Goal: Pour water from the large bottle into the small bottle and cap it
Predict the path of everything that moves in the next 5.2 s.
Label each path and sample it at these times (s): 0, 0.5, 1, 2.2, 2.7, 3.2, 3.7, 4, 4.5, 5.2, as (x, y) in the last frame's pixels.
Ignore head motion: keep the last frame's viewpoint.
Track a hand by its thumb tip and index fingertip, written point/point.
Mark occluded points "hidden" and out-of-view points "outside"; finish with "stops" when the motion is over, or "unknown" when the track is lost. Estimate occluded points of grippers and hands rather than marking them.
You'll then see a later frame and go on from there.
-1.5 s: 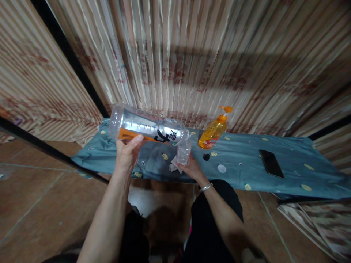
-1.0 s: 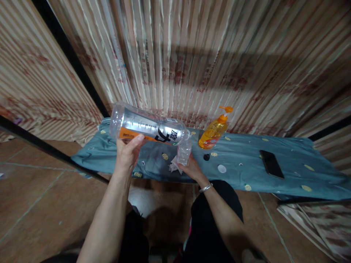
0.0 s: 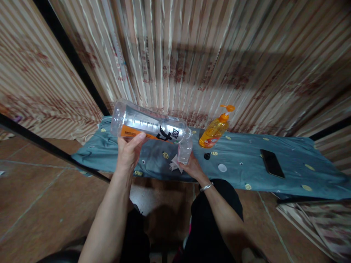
left hand: (148, 133)/(137, 117) (148, 133)/(136, 116) (148, 133)/(138, 118) (148, 132)/(137, 117) (148, 131)/(138, 119) (147, 132)/(139, 122) (147, 133)/(139, 121) (152, 135)/(141, 118) (157, 134)/(145, 128) (156, 133)/(145, 131)

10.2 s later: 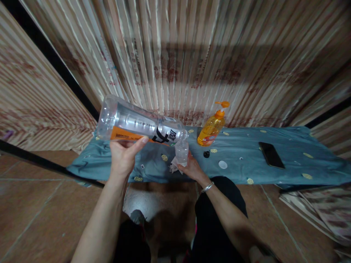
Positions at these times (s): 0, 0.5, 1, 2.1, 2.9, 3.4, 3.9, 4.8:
left hand: (149, 138)/(140, 132) (150, 137)/(142, 131) (151, 136)/(143, 130) (154, 137)/(143, 129) (156, 135)/(144, 129) (156, 135)/(144, 128) (155, 135)/(144, 128) (150, 133)/(140, 130)

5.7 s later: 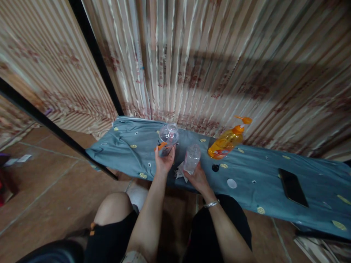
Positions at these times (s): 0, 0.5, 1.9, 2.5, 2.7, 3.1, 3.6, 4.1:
small clear plastic bottle: (192, 159) (193, 160) (191, 158) (173, 153) (171, 153) (173, 154) (185, 158) (184, 156)
crumpled white tissue: (180, 172) (180, 172) (180, 172) (185, 167) (182, 167) (181, 181) (194, 151) (192, 150)
left hand: (158, 146)/(168, 144) (156, 147)/(167, 142) (198, 169)/(192, 149) (181, 163)/(173, 146) (180, 163)/(171, 146) (181, 162)/(173, 146) (192, 167)/(184, 150) (192, 164)/(184, 149)
right hand: (184, 171)/(190, 157) (186, 171)/(190, 160) (186, 173)/(188, 156) (183, 170)/(191, 160) (181, 175)/(181, 166) (188, 183)/(183, 182) (191, 155)/(190, 145) (191, 160)/(189, 145)

